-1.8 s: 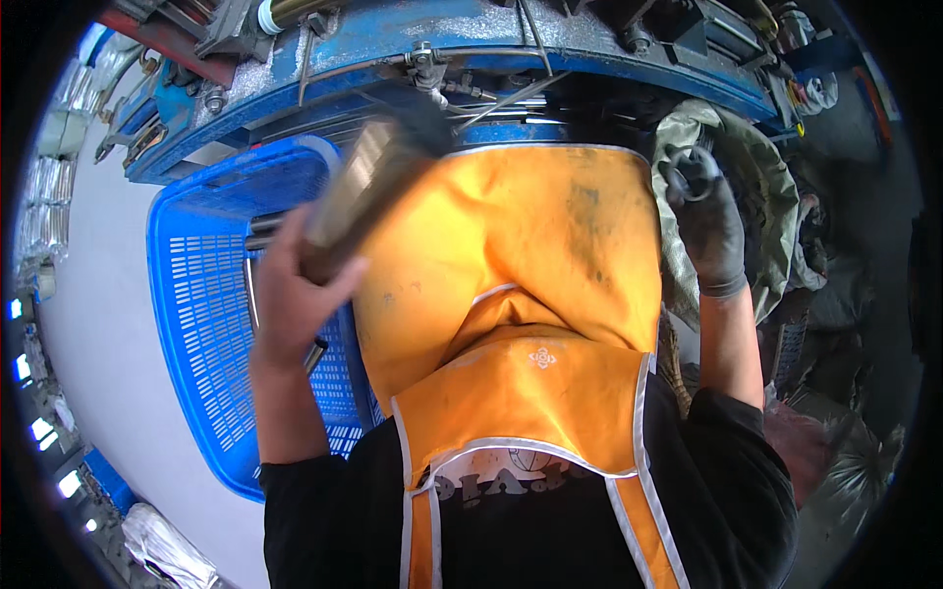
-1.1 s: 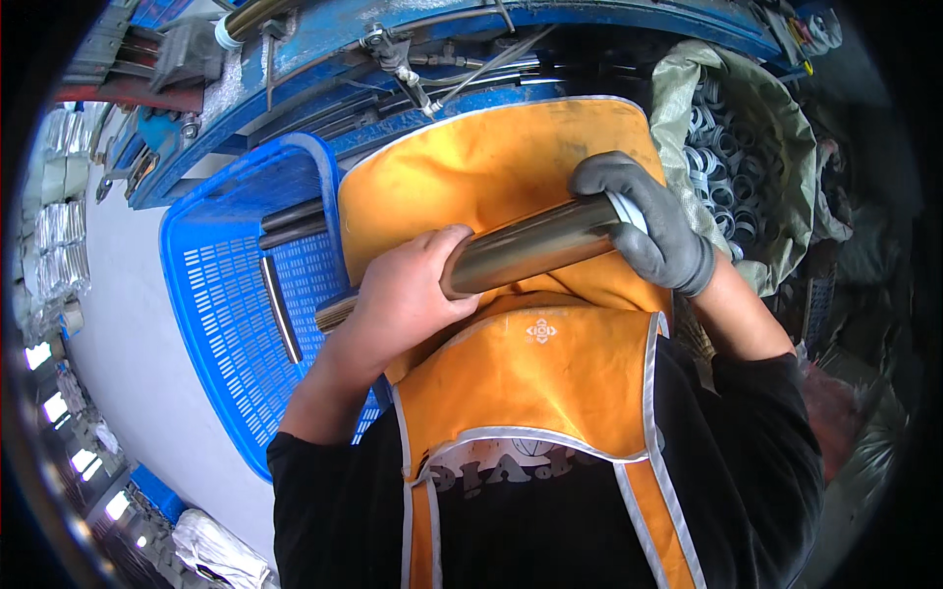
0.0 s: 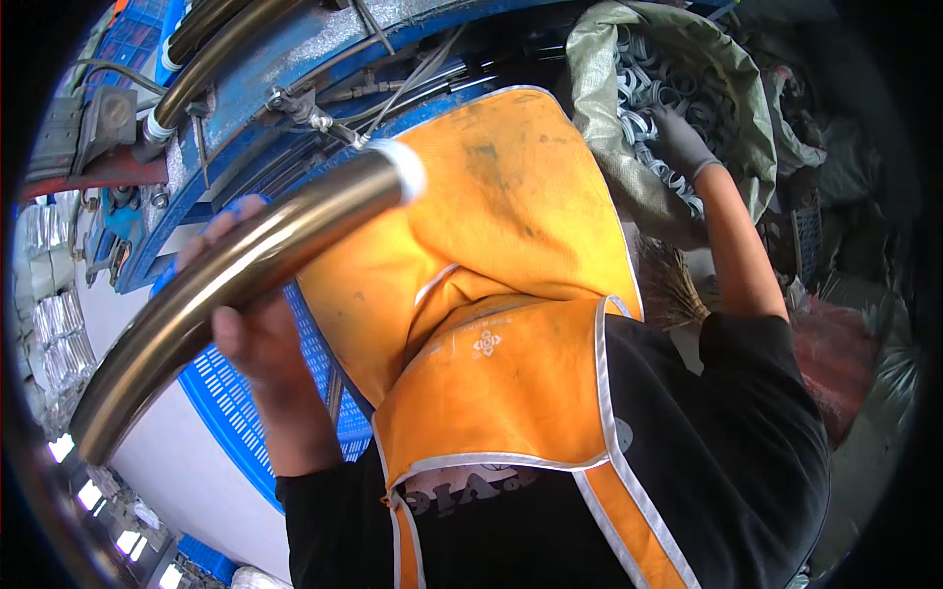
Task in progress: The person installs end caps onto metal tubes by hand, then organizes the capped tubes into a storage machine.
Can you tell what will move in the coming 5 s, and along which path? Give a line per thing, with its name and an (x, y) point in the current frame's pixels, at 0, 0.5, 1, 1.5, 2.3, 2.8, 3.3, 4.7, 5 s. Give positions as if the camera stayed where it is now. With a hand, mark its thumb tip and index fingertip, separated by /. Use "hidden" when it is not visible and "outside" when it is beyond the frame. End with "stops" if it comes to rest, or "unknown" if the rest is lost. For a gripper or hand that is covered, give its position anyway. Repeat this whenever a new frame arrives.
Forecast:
bronze metal tube: (236, 265) (243, 216) (404, 265) (430, 283) (317, 221) (163, 83) (255, 29) (246, 31) (246, 31)
bronze metal tube: (262, 288) (262, 288) (262, 288) (262, 288) (262, 288) (262, 288) hidden (291, 277) (252, 273)
white plastic end cap: (398, 169) (321, 274) (276, 354) (296, 353) (203, 299) (67, 257) (148, 134) (152, 126) (152, 126)
white plastic end cap: hidden (669, 98) (643, 127) (596, 180) (472, 131) hidden outside hidden hidden
left hand: (218, 316)/(203, 222) (276, 271)/(229, 237) (392, 306)/(367, 252) (416, 321)/(396, 268) (316, 258)/(285, 204) (164, 139)/(134, 84) (258, 61)/(247, 17) (311, 248)/(327, 247) (273, 260)/(285, 247)
right hand: (646, 135)/(643, 113) (697, 96)/(664, 88) (561, 206)/(553, 119) (575, 216)/(543, 159) (634, 100)/(637, 80) (670, 163)/(683, 166) (672, 164)/(682, 167) (704, 158)/(715, 154) (671, 91)/(657, 83)

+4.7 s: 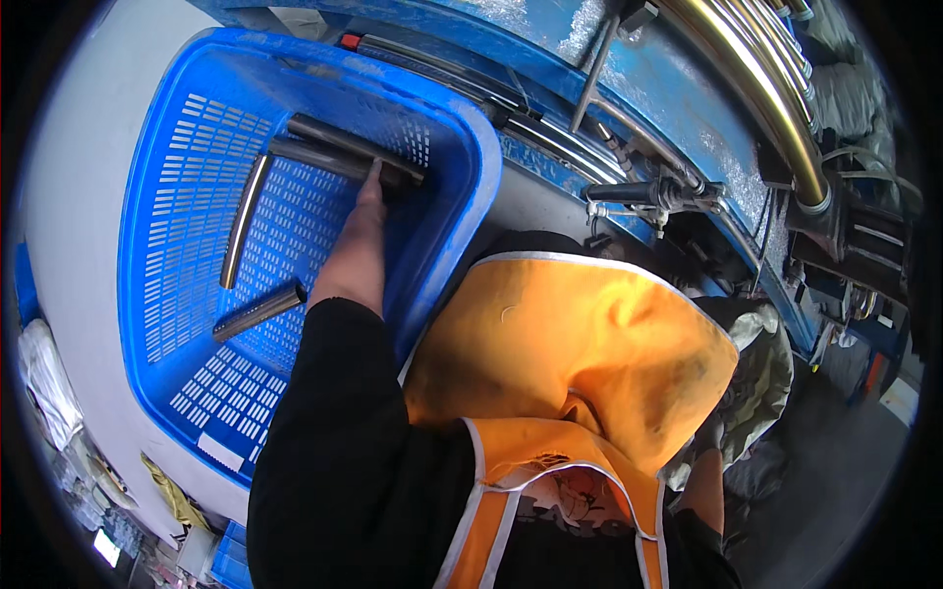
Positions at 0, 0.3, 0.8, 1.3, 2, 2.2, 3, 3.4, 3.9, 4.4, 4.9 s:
bronze metal tube: (336, 163) (338, 144) (622, 325) (613, 429) (664, 427) (700, 501) (762, 407) (661, 419) (602, 400) (613, 429) (622, 428)
white plastic end cap: hidden hidden (753, 385) (712, 436) (726, 436) (724, 436) hidden hidden hidden (431, 402) (447, 413)
white plastic end cap: hidden hidden hidden hidden hidden hidden (733, 393) (742, 405) (728, 420) (719, 433) (706, 394)
left hand: (380, 159)/(387, 169) (362, 149)/(379, 146) (486, 334)/(491, 249) (551, 423)/(579, 366) (568, 481)/(614, 486) (630, 514)/(681, 407) (581, 344)/(603, 260) (572, 398)/(609, 337) unknown
right hand: (694, 408)/(701, 410) (736, 380)/(733, 364) (769, 406)/(762, 371) (700, 456)/(711, 409) (740, 431)/(730, 409) (727, 440)/(713, 421) (741, 403)/(735, 387) (750, 423)/(755, 374) (739, 441)/(739, 379) (717, 445)/(711, 411) (768, 448)/(760, 409)

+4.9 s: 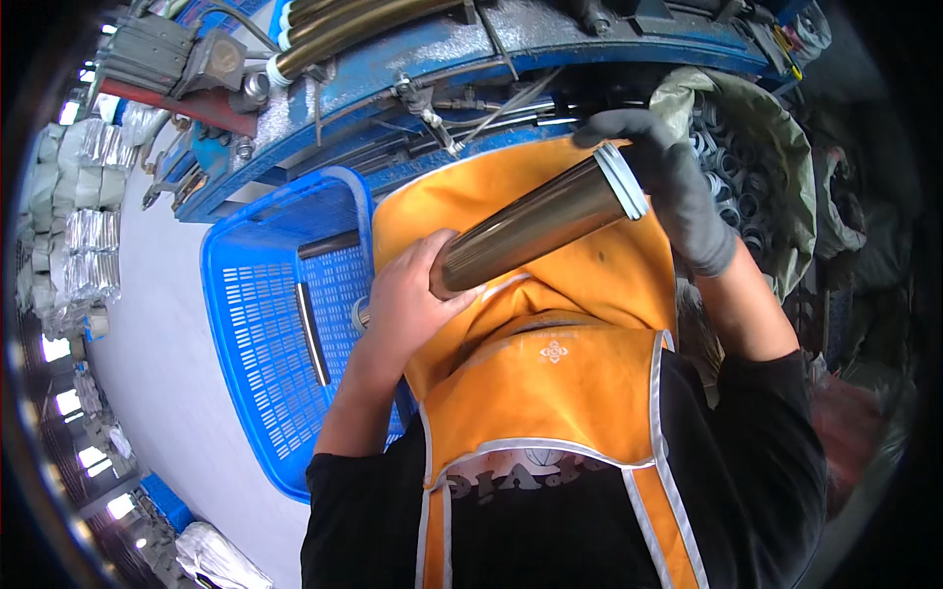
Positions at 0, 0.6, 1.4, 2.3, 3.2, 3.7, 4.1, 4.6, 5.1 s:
bronze metal tube: (368, 25) (368, 25) outside outside outside outside hidden hidden hidden
bronze metal tube: (479, 253) (365, 235) (367, 248) (365, 249) (380, 39) (385, 17) (370, 14) stops
white plastic end cap: (277, 72) (277, 72) (286, 11) (294, 12) (278, 12) (278, 12) hidden hidden hidden
white plastic end cap: (361, 314) (338, 318) (338, 310) (341, 313) (261, 113) (276, 77) stops
white plastic end cap: (622, 181) (387, 158) (387, 182) (377, 188) outside outside stops
left hand: (474, 290)/(449, 238) (381, 252)/(343, 240) (388, 262)/(351, 255) (386, 264)/(350, 259) (394, 58)/(380, 14) (396, 42)/outside (342, 141)/(341, 149) (326, 203)/(325, 204) (391, 348)/(383, 345)
right hand: (655, 141)/(598, 126) (506, 63)/(494, 28) outside outside (715, 227)/(722, 219) (702, 226)/(714, 214) (704, 210)/(710, 205) unknown

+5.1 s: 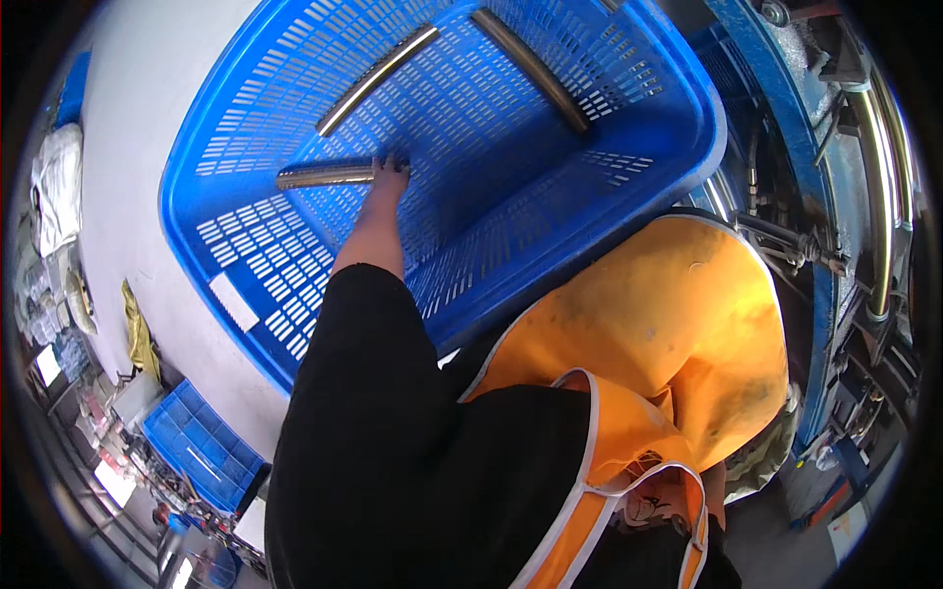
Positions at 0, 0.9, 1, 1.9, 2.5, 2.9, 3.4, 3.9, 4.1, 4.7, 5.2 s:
bronze metal tube: (342, 174) (360, 184) (361, 159) (447, 174) (772, 407) (745, 434) (757, 451) (786, 472) (791, 492) (895, 319) (798, 375)
white plastic end cap: hidden hidden hidden (773, 421) (768, 429) (752, 436) (748, 438) (760, 444) (767, 461) (770, 270) (777, 263)
left hand: (402, 169)/(397, 156) (404, 179)/(392, 186) (402, 175)/(384, 179) (434, 189)/(427, 185) (673, 343)/(718, 293) (664, 385)/(708, 344) (660, 382)/(700, 351) (685, 413)/(736, 418) (706, 473)/(752, 415) (802, 260)/(825, 207) (726, 317)/(777, 285)

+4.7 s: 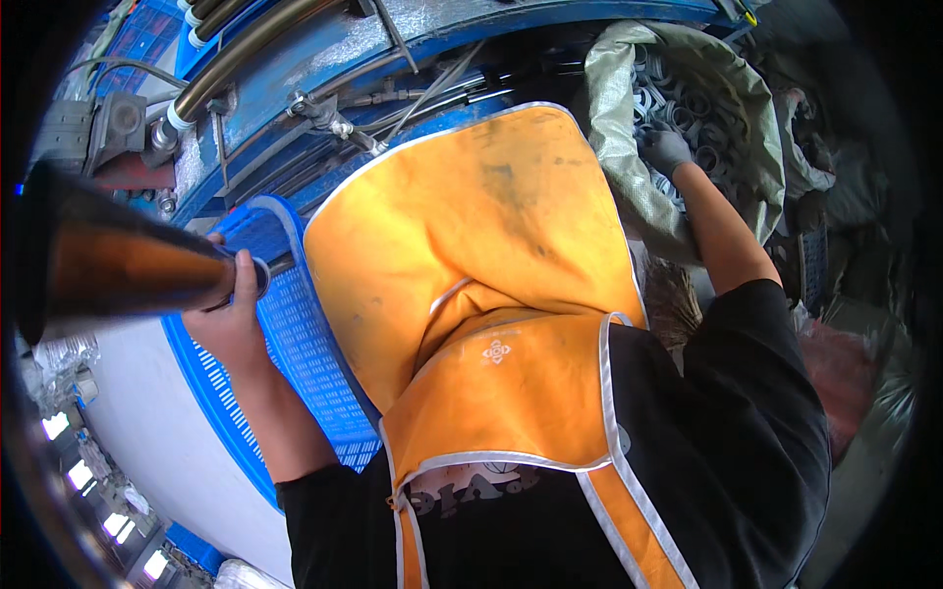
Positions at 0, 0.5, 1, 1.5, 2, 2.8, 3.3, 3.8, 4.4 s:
bronze metal tube: (162, 265) (319, 227) (407, 278) (429, 289) (430, 277) (232, 37) (245, 43) stops
white plastic end cap: (259, 275) (240, 290) (287, 358) (306, 357) (305, 355) (158, 129) hidden hidden hidden
white plastic end cap: hidden (683, 103) (599, 174) (594, 188) (570, 169) outside outside stops
left hand: (238, 258)/(207, 246) (322, 281)/(288, 237) (395, 312)/(377, 263) (417, 318)/(402, 270) (422, 304)/(397, 259) (275, 51)/(257, 15) (225, 137)/(179, 132) (382, 316)/(377, 318) (368, 321)/(369, 318)
right hand: (638, 145)/(643, 138) (712, 108)/(672, 87) (568, 232)/(550, 130) (568, 210)/(541, 175) (572, 174)/(543, 159) (658, 183)/(667, 176) (680, 180)/(688, 178) (686, 161)/(694, 156) (689, 116)/(675, 119)

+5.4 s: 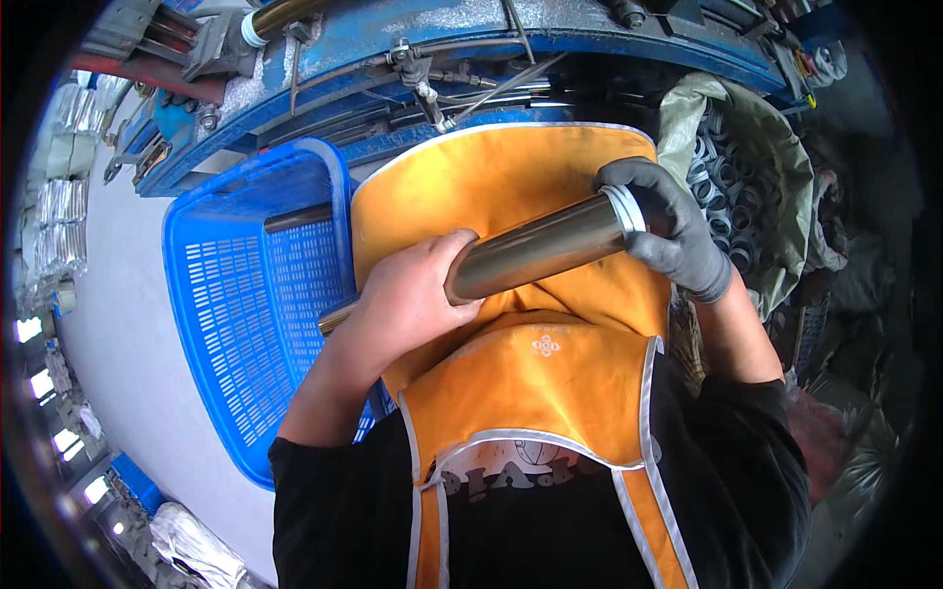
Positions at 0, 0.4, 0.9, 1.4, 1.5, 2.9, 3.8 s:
bronze metal tube: (494, 267) (489, 269) (481, 228) (188, 202) (314, 132) (516, 262) (388, 160)
white plastic end cap: (625, 215) (606, 207) (685, 193) (333, 205) (334, 217) (349, 312) (230, 242)
white plastic end cap: hidden hidden hidden hidden hidden (650, 216) (565, 102)
left hand: (479, 300)/(468, 240) (484, 296)/(471, 241) (516, 361)/(526, 309) (274, 195)/(227, 153) (333, 204)/(293, 160) (482, 289)/(476, 240) (370, 198)/(351, 131)
right hand: (627, 239)/(608, 172) (606, 211)/(585, 202) (689, 176)/(643, 168) (685, 186)/(694, 187) (689, 185)/(696, 186) (650, 206)/(628, 198) (693, 182)/(694, 175)

